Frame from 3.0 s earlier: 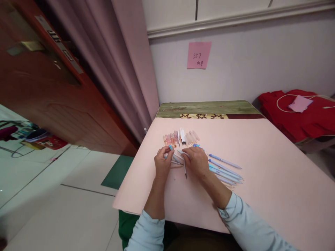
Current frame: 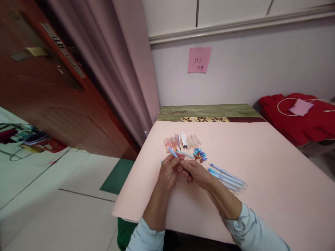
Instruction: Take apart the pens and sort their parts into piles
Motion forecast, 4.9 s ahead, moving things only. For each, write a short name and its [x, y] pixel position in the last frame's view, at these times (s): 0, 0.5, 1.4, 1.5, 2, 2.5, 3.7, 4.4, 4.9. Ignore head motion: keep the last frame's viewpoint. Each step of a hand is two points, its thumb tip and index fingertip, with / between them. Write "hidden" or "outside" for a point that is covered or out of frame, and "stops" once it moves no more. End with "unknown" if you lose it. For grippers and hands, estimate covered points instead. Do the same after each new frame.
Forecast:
blue pen with darker blue grip: [176, 156] [179, 157] [182, 163] [182, 164] [180, 159] [181, 159] [194, 158] [189, 157] [188, 160]
left hand: [180, 158]/[179, 155] [181, 156]/[172, 145] [179, 155]/[170, 146] [179, 156]/[170, 146] [179, 154]/[167, 145] [179, 154]/[170, 145] [177, 157]/[172, 148] [176, 158]/[175, 153] [156, 152]/[162, 151]
right hand: [180, 161]/[181, 171] [182, 163]/[184, 172] [183, 163]/[182, 170] [183, 164]/[180, 172] [183, 165]/[186, 167] [182, 167]/[187, 167] [195, 159]/[194, 157] [192, 160]/[193, 159] [226, 167]/[226, 168]

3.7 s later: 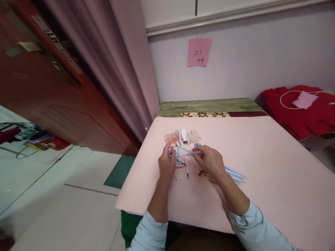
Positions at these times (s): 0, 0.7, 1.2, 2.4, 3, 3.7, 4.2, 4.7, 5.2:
lavender pen: [233, 172] [233, 172] [225, 166] [203, 215] hidden outside [231, 187] [208, 154] [203, 155]
left hand: [177, 153]/[171, 143] [175, 153]/[175, 149] [156, 148]/[162, 146] [192, 177]/[193, 167] [201, 194]/[198, 182] [211, 178]/[205, 170] [203, 156]/[192, 149] [197, 148]/[183, 141] [192, 149]/[187, 144]
right hand: [195, 154]/[194, 152] [192, 154]/[193, 154] [226, 161]/[225, 162] [195, 183]/[192, 184] [211, 207]/[206, 211] [216, 180]/[207, 192] [207, 163]/[204, 172] [200, 153]/[199, 163] [203, 162]/[205, 163]

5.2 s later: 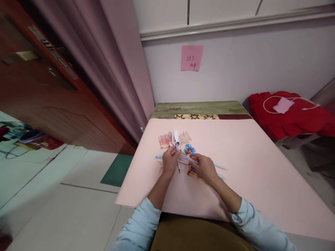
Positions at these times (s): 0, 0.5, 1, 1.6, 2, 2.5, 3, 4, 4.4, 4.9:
lavender pen: [188, 158] [196, 156] [206, 161] [184, 158] hidden hidden hidden hidden hidden hidden
light blue pen: [216, 166] hidden hidden hidden [212, 163] [192, 160] [177, 158] [182, 161] [184, 159] [188, 157]
left hand: [182, 151]/[178, 146] [179, 152]/[178, 148] [175, 153]/[173, 148] [172, 155]/[171, 151] [164, 180]/[163, 176] [171, 165]/[170, 163] [177, 155]/[179, 153] [180, 153]/[168, 144] [176, 152]/[166, 143] [177, 154]/[171, 144]
right hand: [191, 162]/[193, 163] [198, 157]/[198, 157] [198, 161]/[203, 169] [188, 156]/[189, 155] [219, 165]/[218, 164] [196, 166]/[197, 169] [181, 161]/[179, 169] [184, 158]/[182, 167] [183, 162]/[187, 162] [193, 159]/[190, 154]

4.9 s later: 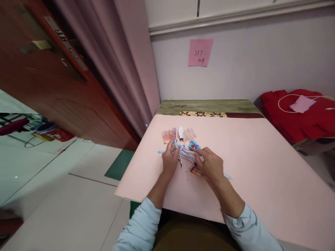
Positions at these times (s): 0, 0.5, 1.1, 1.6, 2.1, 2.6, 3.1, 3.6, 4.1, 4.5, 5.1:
light blue pen: [192, 153] [194, 151] [187, 158] [188, 158] hidden hidden hidden hidden hidden hidden hidden
light blue pen: hidden hidden hidden hidden [213, 169] [206, 155] [183, 156] [184, 154] stops
left hand: [180, 148]/[174, 138] [177, 153]/[175, 145] [175, 153]/[173, 148] [172, 152]/[172, 147] [169, 152]/[171, 148] [174, 151]/[176, 148] [179, 149]/[181, 147] [183, 147]/[181, 146] [184, 150]/[185, 145] [183, 150]/[182, 147] [185, 148]/[173, 137]
right hand: [196, 154]/[193, 149] [201, 154]/[196, 150] [189, 160]/[189, 158] [194, 157]/[194, 157] [216, 170]/[216, 170] [207, 161]/[206, 164] [184, 154]/[180, 160] [183, 156]/[184, 161] [187, 153]/[186, 161] [184, 156]/[185, 161] [186, 154]/[187, 160]

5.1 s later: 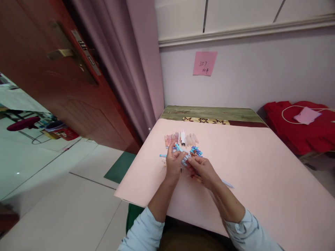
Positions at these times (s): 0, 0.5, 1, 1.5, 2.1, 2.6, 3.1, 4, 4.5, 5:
light blue pen: [185, 155] [187, 156] [191, 157] [198, 156] [201, 152] [188, 158] hidden hidden hidden hidden
periwinkle blue pen: [211, 180] [211, 180] [211, 180] [211, 180] [211, 180] [211, 180] [214, 176] [177, 168] [175, 167] [180, 165]
left hand: [187, 152]/[175, 141] [187, 151]/[176, 142] [184, 149]/[174, 142] [180, 155]/[176, 146] [177, 155]/[174, 148] [167, 153]/[169, 149] [157, 153]/[158, 149] [180, 163]/[183, 159] [179, 160]/[178, 158] [180, 155]/[172, 149]
right hand: [188, 158]/[188, 164] [191, 155]/[190, 165] [191, 161]/[196, 160] [197, 158]/[197, 158] [201, 154]/[200, 151] [207, 154]/[205, 153] [221, 178]/[219, 179] [184, 169]/[181, 177] [182, 168]/[179, 174] [182, 169]/[187, 170]

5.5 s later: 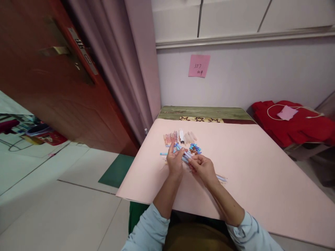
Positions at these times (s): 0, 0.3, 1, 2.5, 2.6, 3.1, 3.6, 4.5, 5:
periwinkle blue pen: [186, 154] [187, 155] [194, 160] hidden hidden hidden hidden hidden hidden
orange pen: hidden hidden hidden [206, 170] [208, 170] [205, 168] [208, 169] [214, 161] [188, 162]
left hand: [185, 148]/[175, 141] [185, 148]/[175, 140] [178, 153]/[173, 143] [169, 154]/[168, 151] [172, 154]/[171, 152] [173, 154]/[168, 145] [170, 153]/[164, 145] [165, 153]/[168, 152] [188, 158]/[189, 156]
right hand: [189, 158]/[191, 161] [192, 155]/[189, 164] [196, 162]/[196, 163] [210, 169]/[210, 167] [212, 170]/[212, 168] [205, 168]/[204, 168] [207, 170]/[206, 167] [218, 167]/[218, 168] [191, 162]/[187, 170]

